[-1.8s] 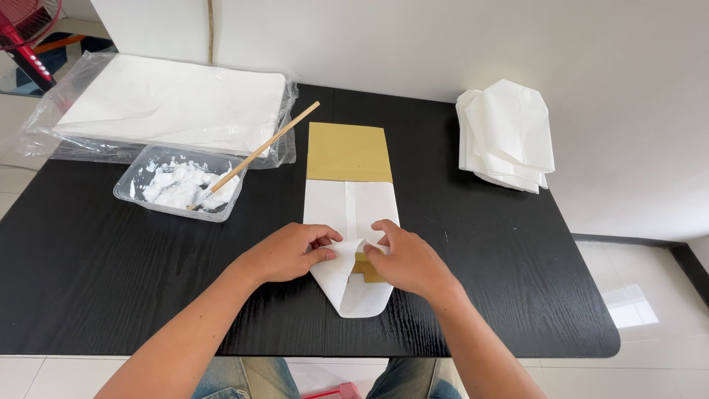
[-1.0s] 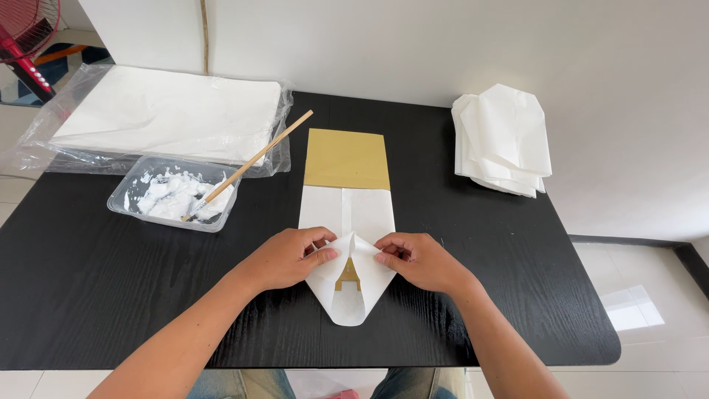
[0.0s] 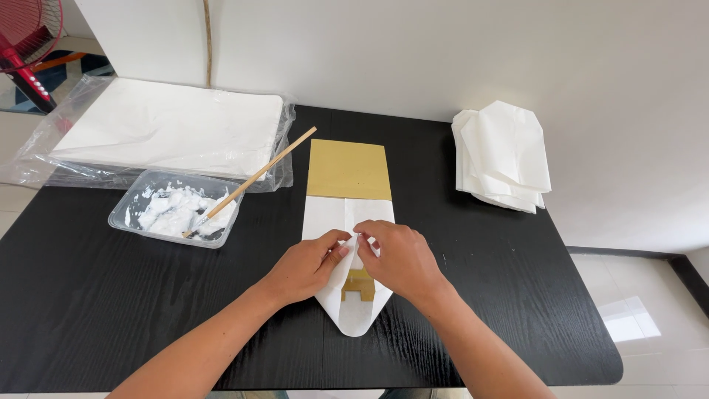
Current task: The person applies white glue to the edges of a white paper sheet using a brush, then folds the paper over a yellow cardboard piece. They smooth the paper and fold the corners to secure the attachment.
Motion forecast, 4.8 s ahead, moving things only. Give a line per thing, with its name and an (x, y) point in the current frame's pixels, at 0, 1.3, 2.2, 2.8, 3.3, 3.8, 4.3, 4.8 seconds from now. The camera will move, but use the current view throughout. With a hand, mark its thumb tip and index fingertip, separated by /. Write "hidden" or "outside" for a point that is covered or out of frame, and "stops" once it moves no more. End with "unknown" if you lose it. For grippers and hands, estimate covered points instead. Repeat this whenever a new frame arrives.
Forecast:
white paper wrapped around yellow cardboard: (349, 225) (357, 225) (355, 223) (352, 218) (352, 217) (352, 213) stops
left hand: (345, 246)/(350, 242) (358, 231)/(361, 235) (328, 259)/(330, 242) (332, 261)/(342, 247) (345, 277)/(348, 245) (359, 298)/(348, 244) (356, 280)/(348, 231) (347, 220)/(350, 219)
right hand: (362, 242)/(357, 233) (391, 265)/(390, 265) (390, 263)/(392, 255) (387, 255)/(378, 246) (375, 264)/(370, 245) (363, 285)/(367, 242) (358, 292)/(368, 242) (364, 222)/(361, 219)

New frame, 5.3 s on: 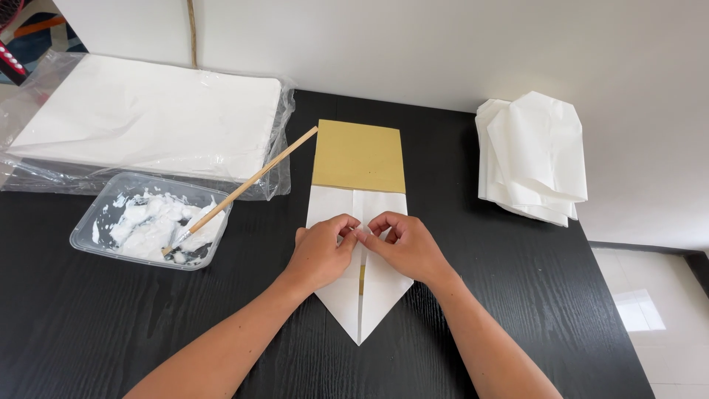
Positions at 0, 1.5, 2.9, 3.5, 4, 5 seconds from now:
left hand: (355, 233)/(360, 232) (359, 224)/(366, 225) (358, 223)/(364, 207) (361, 230)/(364, 208) (357, 232)/(355, 215) outside
right hand: (361, 240)/(365, 237) (374, 231)/(370, 230) (366, 219)/(362, 219) (364, 215)/(364, 218) (400, 254)/(401, 246) (392, 271)/(392, 268)

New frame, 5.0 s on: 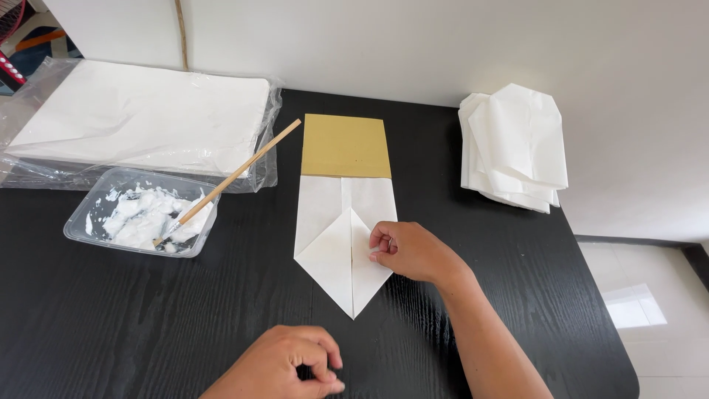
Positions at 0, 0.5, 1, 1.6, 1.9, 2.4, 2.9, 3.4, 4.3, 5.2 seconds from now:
white paper wrapped around yellow cardboard: (347, 212) (345, 212) (345, 213) (345, 211) (341, 209) stops
right hand: (374, 256)/(375, 254) (379, 258)/(374, 251) (380, 260)/(375, 251) (370, 265)/(371, 249) (361, 262)/(357, 230) (346, 264)/(354, 218) (351, 227)/(355, 216) (350, 227)/(348, 227) (353, 212)/(351, 225) (359, 257)/(360, 244)

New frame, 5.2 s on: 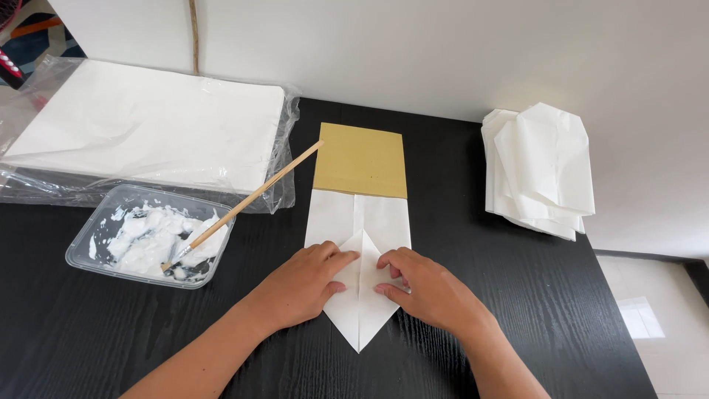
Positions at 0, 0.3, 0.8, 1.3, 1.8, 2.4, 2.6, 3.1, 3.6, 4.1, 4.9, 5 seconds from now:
wooden glue brush: (243, 204) (243, 204) (243, 204) (239, 198) (233, 184) (208, 189) (202, 184) (202, 192) (375, 160) (527, 222) (516, 222) (516, 224)
left hand: (343, 286)/(357, 258) (347, 300)/(361, 270) (361, 341)/(358, 269) (359, 323)/(370, 275) (370, 279)/(370, 277) (361, 287)/(371, 281) (361, 283)/(372, 280) (360, 272)/(369, 270) (362, 284)/(347, 246) (362, 273)/(349, 248) (378, 251)/(371, 258) (378, 247)/(373, 256)
right hand: (381, 288)/(381, 273) (362, 319)/(368, 272) (364, 321)/(370, 251) (263, 172)/(259, 176) (247, 169)/(244, 170) (202, 188)/(208, 192) (196, 188)/(200, 186) (192, 193)/(198, 195) (427, 129)/(416, 141) (572, 208)/(557, 214) (550, 207)/(541, 211) (550, 209)/(541, 214)

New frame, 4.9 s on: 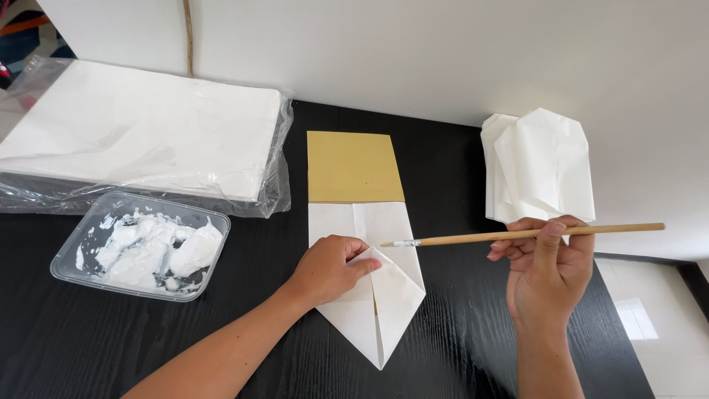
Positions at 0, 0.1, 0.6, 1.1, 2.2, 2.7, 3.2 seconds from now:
wooden glue brush: (523, 235) (523, 237) (511, 238) (523, 242) (530, 260) (477, 269) (514, 240)
left hand: (380, 261)/(372, 269) (380, 257)/(373, 266) (382, 258)/(372, 267) (381, 264)/(378, 263) (339, 283)/(327, 224) (334, 297)/(328, 284) (335, 277)/(326, 281)
right hand: (558, 221)/(549, 223) (558, 223)/(548, 226) (532, 228)/(530, 230) (544, 234)/(544, 236) (570, 252)/(571, 253) (484, 261)/(488, 260) (579, 238)/(568, 242)

